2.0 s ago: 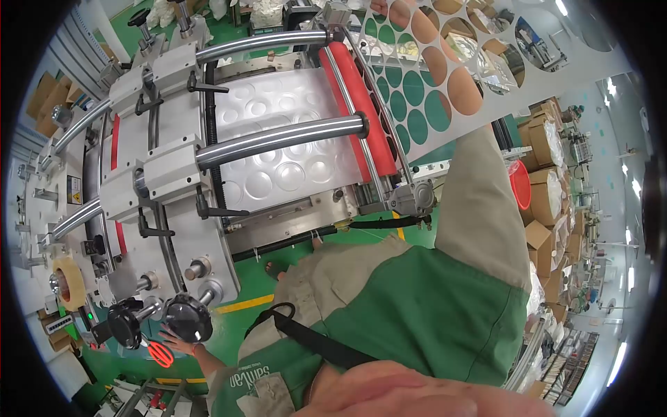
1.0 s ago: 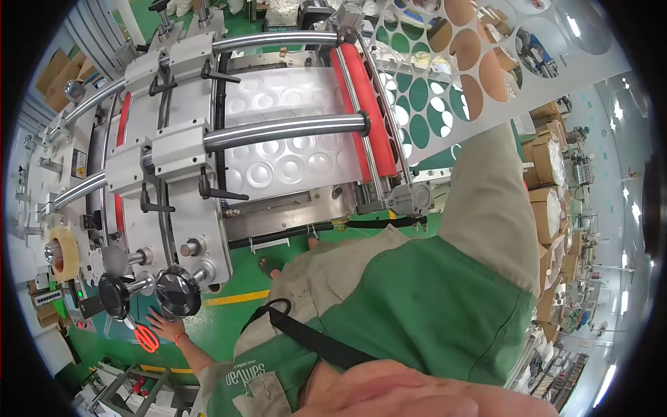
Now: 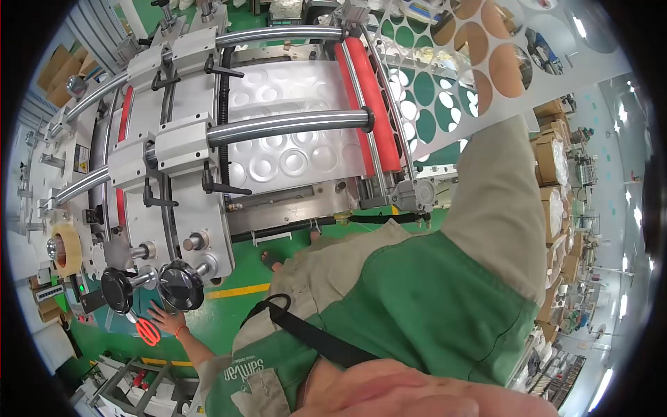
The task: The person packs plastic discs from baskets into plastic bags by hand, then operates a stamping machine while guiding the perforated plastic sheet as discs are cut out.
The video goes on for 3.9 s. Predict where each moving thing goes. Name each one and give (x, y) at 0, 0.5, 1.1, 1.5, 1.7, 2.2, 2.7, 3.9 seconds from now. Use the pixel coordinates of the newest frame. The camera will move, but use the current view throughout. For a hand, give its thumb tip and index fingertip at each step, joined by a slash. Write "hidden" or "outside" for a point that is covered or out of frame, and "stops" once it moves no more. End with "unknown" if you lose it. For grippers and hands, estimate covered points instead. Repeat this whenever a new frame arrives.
perforated white plastic sheet: (464, 75) (446, 81) (450, 88) (450, 92) (453, 91) (446, 92) stops
left hand: (175, 310)/(150, 302) (177, 305)/(154, 300) (169, 293)/(146, 292) (168, 297)/(148, 292) (167, 297)/(147, 291) (174, 296)/(146, 292) unknown
right hand: (429, 2)/outside (462, 74)/(456, 67) (463, 152)/(461, 139) (431, 151)/(446, 123) (434, 146)/(444, 127) (420, 146)/(419, 135) (447, 166)/(453, 149) (391, 242)/(389, 226)

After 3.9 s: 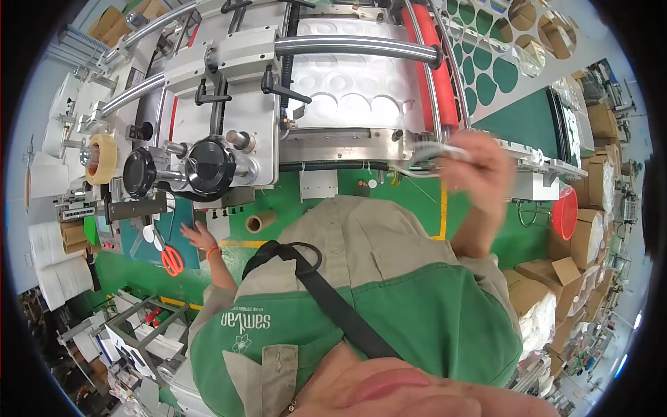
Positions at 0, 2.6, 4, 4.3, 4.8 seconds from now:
left hand: (200, 219)/(181, 221) (216, 213)/(217, 211) (210, 214)/(212, 215) stops
right hand: (451, 163)/(451, 143) (546, 126)/(548, 120) (457, 88)/(458, 87) (488, 86)/(489, 87) (455, 59)/(445, 62)

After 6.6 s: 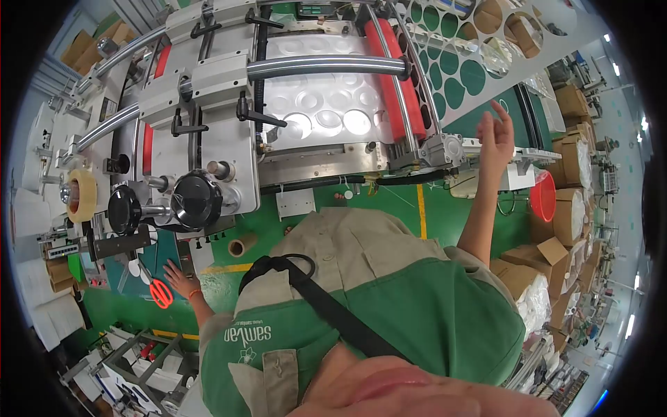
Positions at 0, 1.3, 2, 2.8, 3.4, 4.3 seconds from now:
perforated white plastic sheet: (477, 52) (479, 50) (481, 54) (481, 44) (478, 42) (466, 43)
left hand: (190, 275)/(168, 260) (184, 256)/(161, 250) stops
right hand: (486, 113)/(487, 105) (531, 55)/(533, 74) (516, 47)/(522, 75) (495, 59)/(506, 88) (572, 27)/(556, 33) (481, 66)/(492, 68)

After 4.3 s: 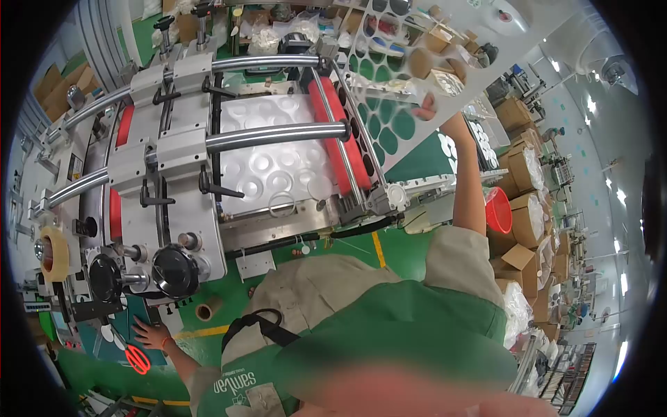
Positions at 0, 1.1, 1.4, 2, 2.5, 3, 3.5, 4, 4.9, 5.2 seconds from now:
thin white plastic ring: (281, 205) (281, 205) (281, 205) (281, 205) (281, 206) (312, 191) (336, 180) (502, 180) hidden hidden
small white plastic ring: hidden hidden hidden hidden hidden hidden hidden hidden (387, 123) (364, 109)
left hand: (153, 323)/(133, 316) (155, 325)/(132, 318) (157, 321)/(133, 316) (157, 321)/(133, 316) (158, 322)/(133, 316) (158, 323)/(132, 319) (158, 325)/(132, 319) (157, 324)/(133, 316) (167, 326)/(135, 317) (168, 326)/(135, 317)
right hand: (416, 113)/(426, 112) outside outside (400, 140)/(402, 138) (285, 205)/(278, 191) (314, 172)/(312, 168) (329, 178)/(326, 170) (499, 180)/(490, 172) (383, 126)/(386, 123) (357, 115)/(357, 113)

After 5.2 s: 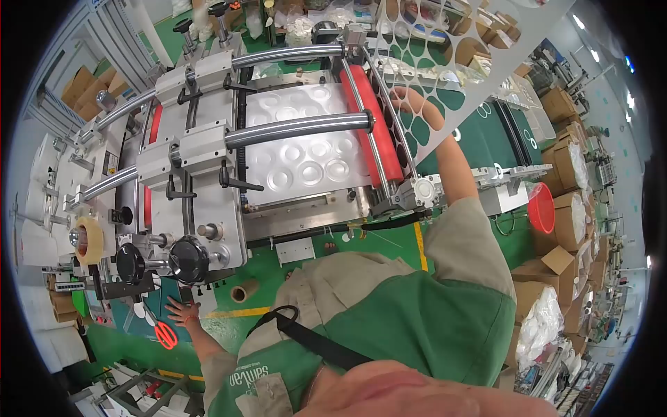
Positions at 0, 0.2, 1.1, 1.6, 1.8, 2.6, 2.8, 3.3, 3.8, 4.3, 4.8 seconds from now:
perforated white plastic sheet: (438, 68) (438, 68) (434, 79) (437, 88) (434, 87) (441, 81) (438, 82) (437, 62) stops
small white plastic ring: (396, 97) (414, 97) (488, 143) hidden hidden hidden hidden hidden hidden hidden hidden
left hand: (198, 306)/(167, 297) (198, 306)/(167, 297) (189, 318)/(170, 299) (187, 303)/(166, 294) stops
right hand: (389, 103)/(390, 101) (404, 103)/(410, 105) (426, 144)/(437, 159) (441, 125)/(451, 144) (449, 120)/(459, 137) (435, 124)/(452, 148) (447, 111)/(460, 135) (419, 27)/(419, 6) (441, 97)/(438, 83) (418, 14)/(420, 3) outside

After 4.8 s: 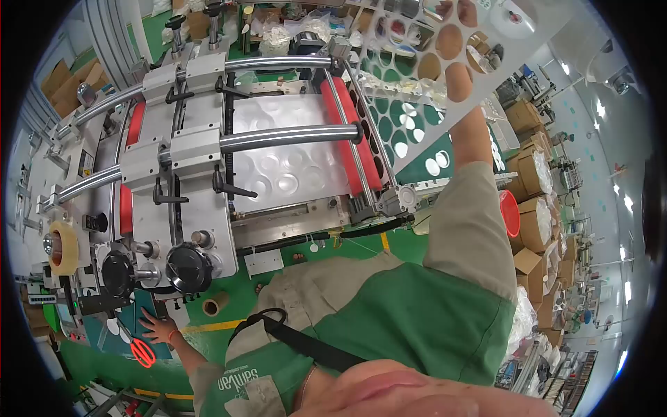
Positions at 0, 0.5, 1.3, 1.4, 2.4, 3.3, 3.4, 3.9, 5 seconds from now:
translucent plastic ring: hidden hidden (168, 125) (157, 114) hidden hidden hidden hidden hidden
right hand: (439, 1)/outside (471, 116)/(473, 107) (174, 118)/(179, 111) (166, 104)/(173, 97) (376, 69)/(378, 55) (401, 35)/(406, 15) (389, 30)/(389, 12) (419, 87)/(421, 80) unknown

